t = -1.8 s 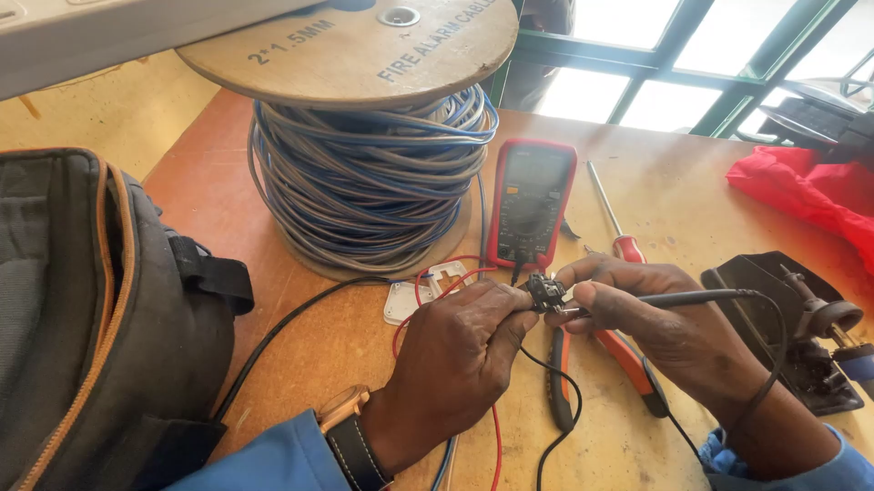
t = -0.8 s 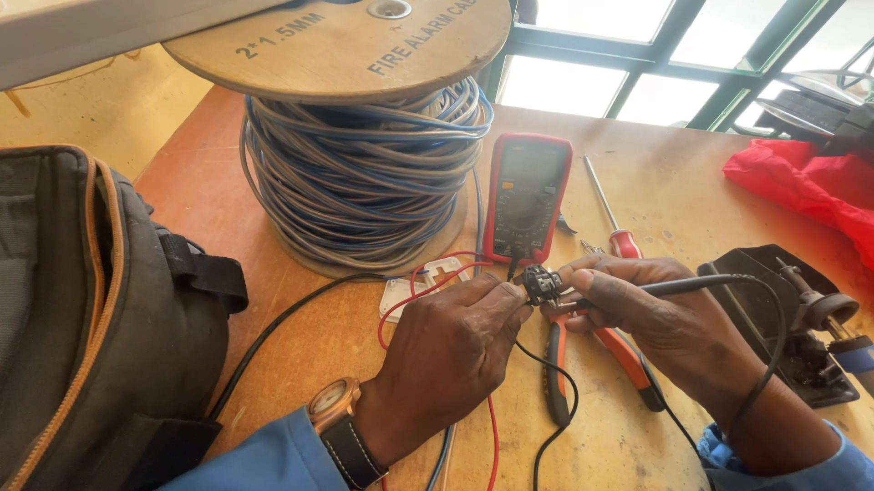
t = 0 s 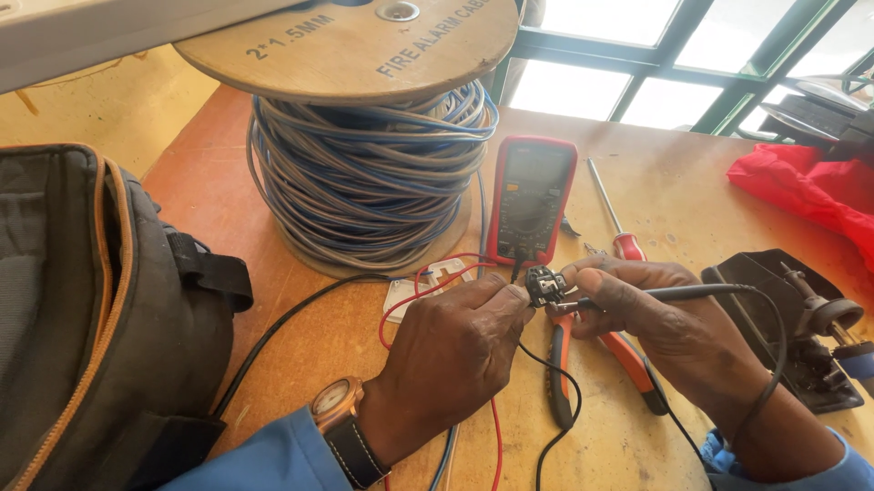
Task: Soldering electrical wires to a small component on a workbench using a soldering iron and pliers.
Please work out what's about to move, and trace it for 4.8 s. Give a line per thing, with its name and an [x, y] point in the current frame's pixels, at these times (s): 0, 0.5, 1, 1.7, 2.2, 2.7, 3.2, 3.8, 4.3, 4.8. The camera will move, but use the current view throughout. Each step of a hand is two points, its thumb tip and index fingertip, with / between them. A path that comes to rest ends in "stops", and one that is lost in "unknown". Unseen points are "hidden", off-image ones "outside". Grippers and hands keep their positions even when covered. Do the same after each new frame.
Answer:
black multimeter probe: [655, 295] [656, 294] [655, 292] [655, 293] [654, 294] [655, 294] [648, 271] [661, 301] [653, 319] [644, 325]
left hand: [521, 307]/[515, 323] [521, 310]/[517, 322] [521, 311]/[511, 329] [522, 312]/[512, 330] [518, 313]/[514, 330] [529, 310]/[519, 325] [531, 312]/[529, 314] [541, 315]/[535, 313] [554, 326]/[553, 312] [552, 328]/[548, 319]
right hand: [579, 280]/[548, 290] [573, 282]/[542, 295] [572, 280]/[547, 300] [567, 280]/[544, 303] [566, 282]/[549, 309] [571, 281]/[555, 315] [665, 216]/[600, 277] [577, 269]/[564, 300] [574, 273]/[557, 296] [565, 276]/[558, 328]

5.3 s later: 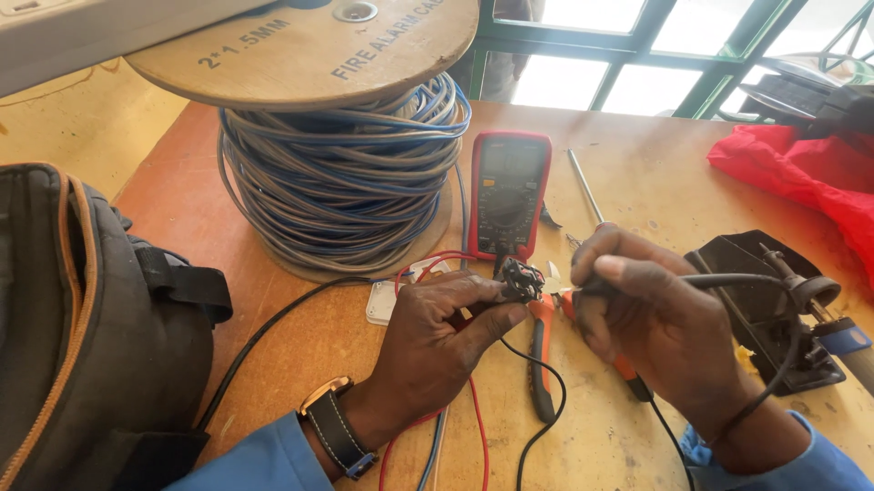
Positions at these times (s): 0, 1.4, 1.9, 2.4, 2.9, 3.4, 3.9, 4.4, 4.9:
small black switch component: [522, 280] [521, 278] [521, 278] [520, 278] [518, 276] [533, 281] [590, 294] [520, 342] [539, 324]
black multimeter probe: [649, 282] [617, 294] [618, 293] [618, 292] [656, 284] [587, 329] [651, 320] [548, 379] [589, 335]
left hand: [527, 309]/[531, 304] [521, 309]/[529, 306] [522, 310]/[528, 303] [522, 308]/[527, 306] [522, 306]/[524, 303] [511, 342]/[512, 317] [544, 415]/[541, 342] [514, 392]/[464, 376] [519, 377]/[499, 335]
right hand: [609, 264]/[577, 283] [574, 272]/[524, 268] [574, 272]/[523, 269] [577, 272]/[522, 269] [584, 272]/[543, 252] [536, 312]/[517, 263] [588, 329]/[577, 281] [514, 377]/[519, 329] [571, 357]/[547, 281]

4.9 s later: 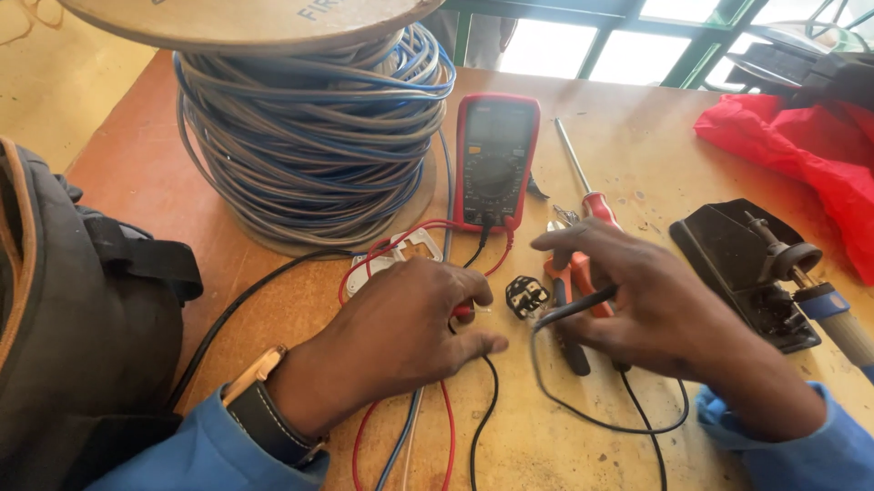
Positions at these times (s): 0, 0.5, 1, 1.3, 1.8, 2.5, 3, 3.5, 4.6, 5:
small black switch component: [526, 296] [526, 296] [507, 311] [516, 315] [525, 313] [535, 327] [529, 307] [527, 317] stops
black multimeter probe: [576, 306] [517, 379] [517, 391] stops
red multimeter probe: [462, 311] [433, 290] [359, 319] stops
orange-handled pliers: [574, 286] [574, 286] [574, 286] [590, 291] [684, 252] [661, 278] hidden hidden [660, 300] [660, 300]
bundle of solder wire: [567, 218] [567, 218] [567, 218] [567, 218] [567, 218] [567, 218] [567, 218] hidden [597, 184] [517, 260]
left hand: [506, 349]/[486, 308] [440, 296]/[466, 285] [527, 339]/[508, 297] [537, 344]/[532, 293] [529, 342]/[526, 315] [555, 375]/[540, 322] [548, 361]/[535, 291] [545, 349]/[532, 287] [520, 256]/[509, 284] [564, 288]/[561, 234]
right hand: [558, 328]/[534, 251] [507, 401]/[516, 345] [550, 304]/[613, 304] [549, 312]/[585, 233] [625, 270]/[698, 265] [630, 289]/[677, 286] [562, 241]/[584, 230] [561, 198]/[577, 208] [598, 161]/[599, 183] [534, 244]/[530, 246]

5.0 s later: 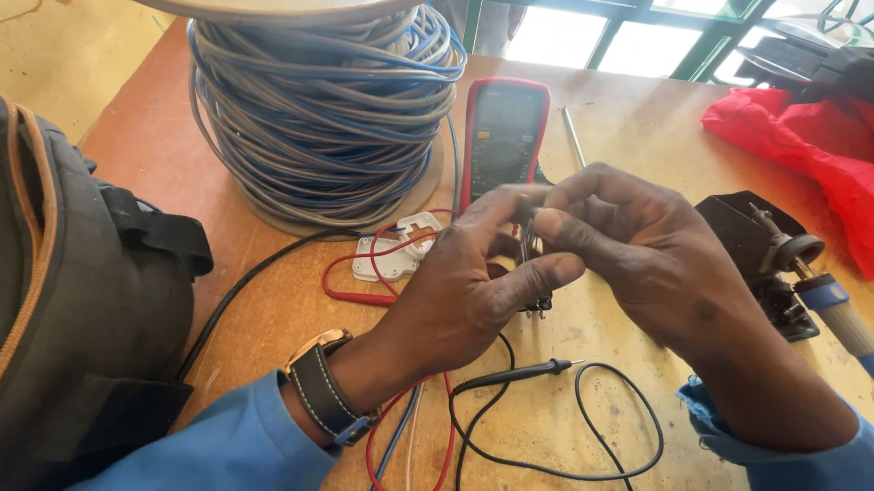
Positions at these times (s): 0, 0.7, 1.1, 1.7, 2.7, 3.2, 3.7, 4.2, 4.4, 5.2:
bundle of solder wire: [529, 239] [485, 233] [504, 249] [524, 277] [524, 313] [538, 300] [537, 297] [539, 300] [538, 301] [530, 308]
blue-handled soldering iron: [821, 295] [821, 295] [821, 295] [821, 295] [825, 257] [828, 237] [811, 253] [847, 265] outside [730, 313]
black soldering iron stand: [754, 255] [754, 255] [754, 255] [754, 255] [732, 237] [726, 231] [704, 234] stops
left hand: [575, 264]/[572, 214] [505, 244]/[506, 258] [520, 263]/[511, 274] [542, 285]/[543, 282] [551, 314]/[522, 314] [553, 308]/[526, 312] [548, 306]/[527, 308] [553, 305]/[529, 310] [553, 306]/[524, 311] [529, 315]/[534, 290]
right hand: [546, 222]/[542, 225] [536, 225]/[546, 228] [558, 232]/[549, 243] outside/[833, 330] unknown

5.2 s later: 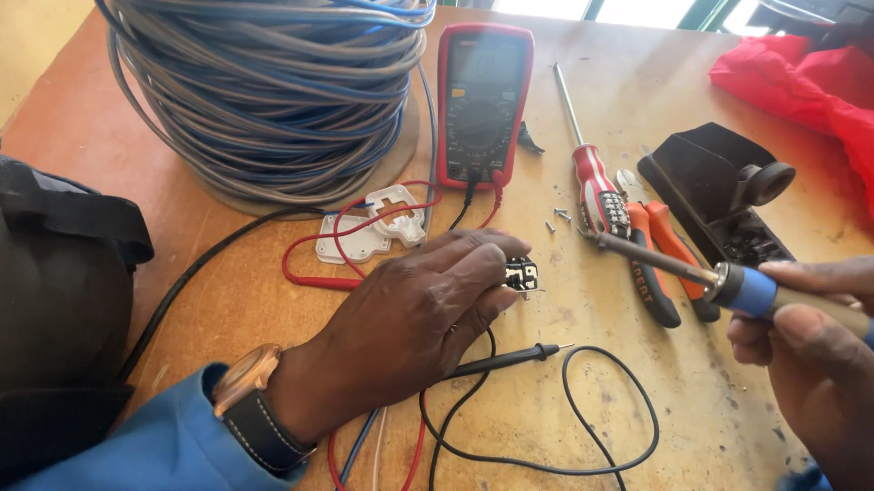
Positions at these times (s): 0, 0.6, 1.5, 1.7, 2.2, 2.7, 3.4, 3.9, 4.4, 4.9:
blue-handled soldering iron: [747, 291] [691, 327] [677, 319] [678, 318] [681, 317] [679, 314] [683, 294] [654, 213] [649, 212] [660, 217]
left hand: [514, 298]/[521, 269] [511, 304]/[509, 290] [516, 312]/[513, 296] [516, 312]/[510, 300] [521, 311]/[514, 298] [518, 307]/[513, 297] [514, 304]/[515, 289] [506, 305]/[515, 279] [503, 302]/[507, 289] [504, 300]/[516, 273]
right hand: [796, 316]/[774, 266] [740, 352]/[713, 308] [725, 339]/[696, 302] [726, 338]/[696, 302] [725, 333]/[698, 301] [724, 329]/[694, 297] [727, 309]/[693, 272] [685, 151]/[664, 212] [673, 154]/[658, 209] [688, 157]/[666, 215]

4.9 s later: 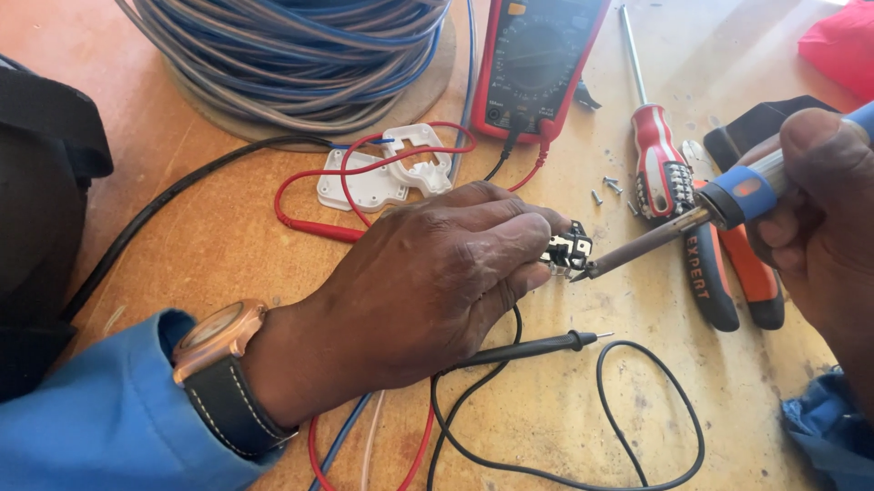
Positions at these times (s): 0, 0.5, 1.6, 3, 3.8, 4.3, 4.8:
left hand: [545, 273]/[564, 241] [547, 277]/[554, 257] [540, 275]/[554, 257] [542, 273]/[554, 250] [542, 272]/[537, 263] [544, 276]/[546, 263] [549, 279]/[549, 263]
right hand: [800, 120]/[742, 195] [788, 120]/[733, 197] [774, 124]/[738, 192] [794, 119]/[760, 218] [808, 131]/[793, 212] [809, 132]/[789, 212] [807, 136]/[799, 196]

